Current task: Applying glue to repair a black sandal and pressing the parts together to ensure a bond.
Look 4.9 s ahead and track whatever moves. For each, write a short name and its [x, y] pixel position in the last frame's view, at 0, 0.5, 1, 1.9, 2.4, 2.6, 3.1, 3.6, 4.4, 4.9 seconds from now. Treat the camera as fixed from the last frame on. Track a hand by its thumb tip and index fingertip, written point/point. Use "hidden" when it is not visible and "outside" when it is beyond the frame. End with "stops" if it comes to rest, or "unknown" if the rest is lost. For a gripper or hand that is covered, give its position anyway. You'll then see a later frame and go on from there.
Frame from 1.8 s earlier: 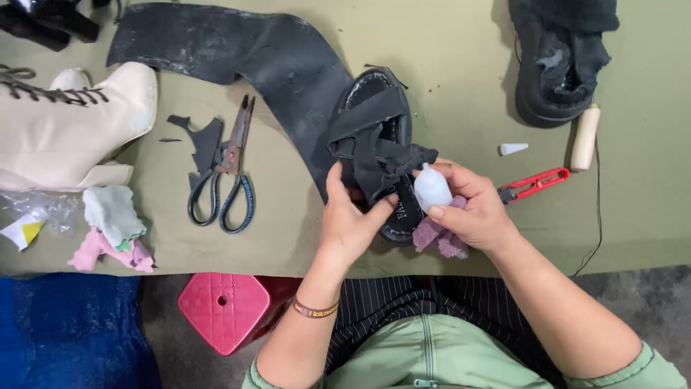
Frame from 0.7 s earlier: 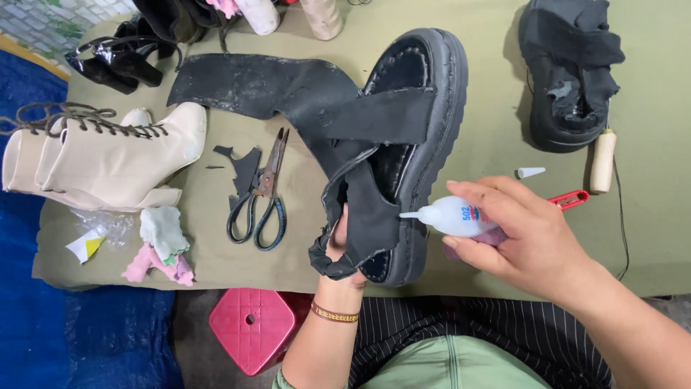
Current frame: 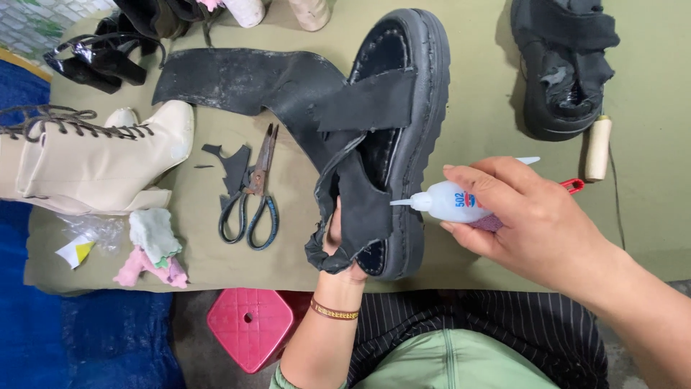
black cross-strap sandal: [385, 146] [423, 149] [426, 153] [428, 148] [424, 150] [426, 151] [429, 151] [426, 153] [421, 153] [416, 153]
small white glue bottle: [451, 201] [469, 191] [465, 193] [463, 191] [461, 190] [465, 190] [465, 192] [463, 192] [456, 195] [453, 197]
purple cloth rag: [488, 223] [505, 211] [502, 213] [501, 213] [499, 212] [506, 211] [504, 213] [502, 213] [495, 215] [490, 216]
left hand: [363, 206]/[371, 203] [384, 201]/[392, 197] [379, 194]/[387, 188] [377, 197]/[384, 191] [376, 196]/[384, 189] [376, 198]/[384, 191] [375, 198]/[383, 190] [375, 196]/[382, 188] stops
right hand: [451, 222]/[450, 176] [470, 214]/[469, 167] [469, 218]/[462, 168] [475, 210]/[461, 166] [472, 212]/[460, 167] [476, 211]/[467, 166] [472, 215]/[462, 169] [470, 215]/[460, 172] [465, 213]/[452, 172] [458, 213]/[450, 175]

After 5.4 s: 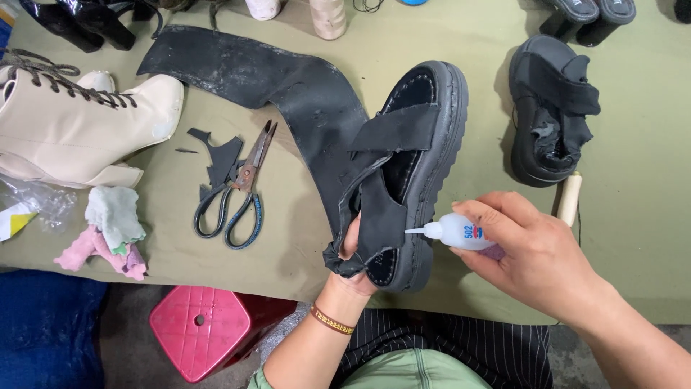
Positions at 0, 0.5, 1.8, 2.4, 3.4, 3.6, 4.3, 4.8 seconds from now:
black cross-strap sandal: [403, 176] [407, 177] [396, 185] [393, 186] [404, 188] stops
small white glue bottle: [461, 231] [458, 231] [471, 161] [480, 174] stops
purple cloth rag: [492, 252] [491, 251] [479, 223] [491, 227] [443, 224] [433, 217] [427, 236] [436, 245]
left hand: [358, 209]/[364, 200] [355, 212]/[361, 202] [342, 215]/[348, 202] [347, 216]/[352, 202] [358, 213]/[363, 196] stops
right hand: [459, 249]/[458, 213] [460, 251]/[459, 213] [469, 177]/[466, 157] [478, 202]/[506, 156] [438, 226]/[438, 219] [432, 239]/[429, 218] [441, 257]/[434, 246] [437, 247]/[435, 232]

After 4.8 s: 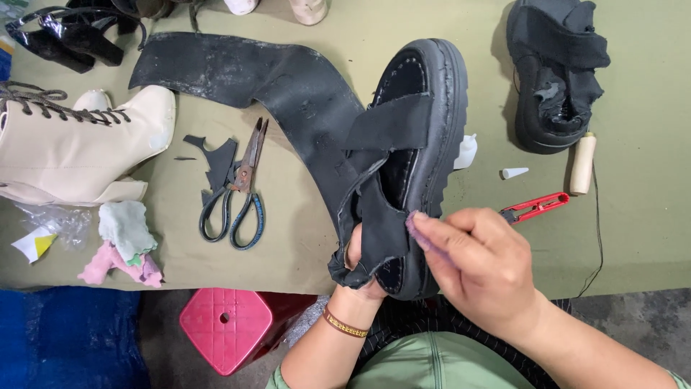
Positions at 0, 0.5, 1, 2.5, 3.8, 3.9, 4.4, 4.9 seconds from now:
black cross-strap sandal: [403, 169] [401, 168] [398, 168] [407, 175] [381, 191] stops
small white glue bottle: [466, 151] [466, 151] [466, 151] [466, 151] [466, 151] [466, 151] [456, 149] [461, 192]
purple cloth rag: [421, 232] [416, 233] [439, 257] [471, 232] [476, 207] [474, 210] [471, 209] [490, 206]
left hand: [361, 202]/[363, 181] [361, 199]/[363, 177] [361, 200]/[362, 176] [383, 228]/[365, 182] [379, 231]/[346, 194] [381, 232]/[348, 193] [382, 232]/[349, 192] [375, 231]/[352, 191]
right hand: [424, 234]/[418, 220] [413, 230]/[410, 215] [411, 271]/[447, 268] [447, 213]/[467, 200] [473, 172]/[496, 140] [460, 180]/[489, 137] [446, 168]/[459, 136] [450, 220]/[458, 181]

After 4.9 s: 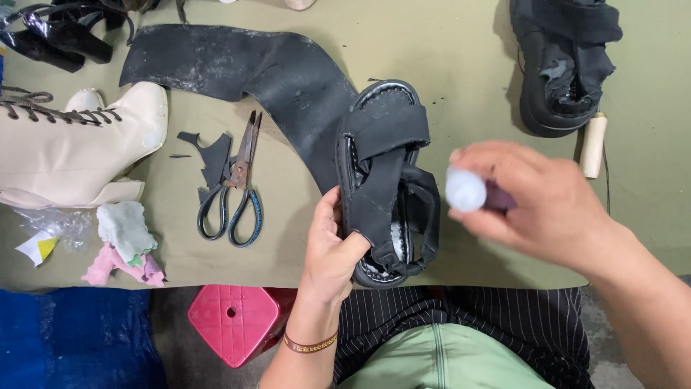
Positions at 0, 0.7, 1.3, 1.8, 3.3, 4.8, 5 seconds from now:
small white glue bottle: [465, 189] [462, 193] [465, 192] [464, 191] [441, 196] [435, 200] [435, 200]
purple cloth rag: [498, 197] hidden hidden [578, 144] [574, 129] [572, 122] [570, 122]
right hand: [455, 212]/[463, 171] [465, 200]/[448, 171] [474, 209]/[456, 170] [489, 191]/[462, 168] [528, 171]/[467, 171] [532, 166]/[470, 169] [532, 165]/[470, 168]

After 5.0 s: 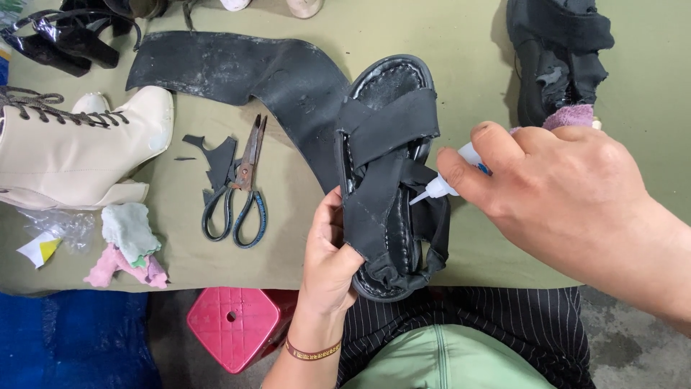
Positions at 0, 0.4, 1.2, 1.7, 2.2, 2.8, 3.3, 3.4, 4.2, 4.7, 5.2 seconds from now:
black cross-strap sandal: [390, 176] [390, 177] [386, 177] [386, 176] [387, 176] [387, 176] [389, 176] [389, 176] [374, 178] [374, 171] [381, 172]
small white glue bottle: [453, 178] [454, 178] [452, 181] [454, 191] [455, 192] [456, 195] [458, 190] [459, 190] [477, 151] [461, 137] [466, 139]
purple cloth rag: [570, 118] [569, 117] [556, 127] hidden hidden [565, 142] [543, 169] [539, 173] [512, 205] [491, 201] [505, 190]
left hand: [378, 231]/[356, 189] [379, 231]/[356, 190] [373, 231]/[353, 191] [375, 231]/[353, 188] [376, 231]/[353, 188] [377, 230]/[356, 190] [380, 230]/[356, 193] [379, 232]/[354, 186] [362, 230]/[340, 193] [363, 238]/[339, 192] [373, 234]/[342, 190]
right hand: [535, 160]/[475, 163] [529, 155]/[475, 164] [487, 166]/[458, 160] [482, 195]/[459, 174] [483, 198]/[459, 179] [486, 192]/[462, 178] [479, 198]/[463, 176] [482, 194]/[468, 176] [472, 180]/[466, 140] [451, 158]/[463, 124] [507, 180]/[517, 149]

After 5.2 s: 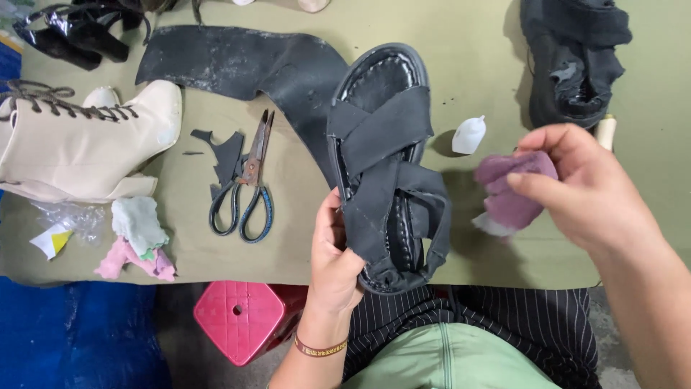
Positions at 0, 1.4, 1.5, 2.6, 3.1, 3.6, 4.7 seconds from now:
black cross-strap sandal: [385, 170] [391, 172] [393, 172] [401, 170] [435, 191] [429, 210] [419, 232]
purple cloth rag: [512, 190] [490, 234] [502, 228] [454, 263] [478, 256] [453, 275] [444, 296]
left hand: [376, 233]/[346, 188] [392, 233]/[360, 190] [392, 233]/[359, 190] [394, 237]/[363, 189] [379, 236]/[388, 200] [361, 256]/[365, 247] [382, 206]/[401, 188]
right hand: [514, 179]/[525, 148] [513, 205]/[519, 195] [532, 198]/[543, 189] [463, 253]/[460, 245] [464, 206]/[467, 158] [431, 221]/[422, 199] [419, 250]/[418, 217]

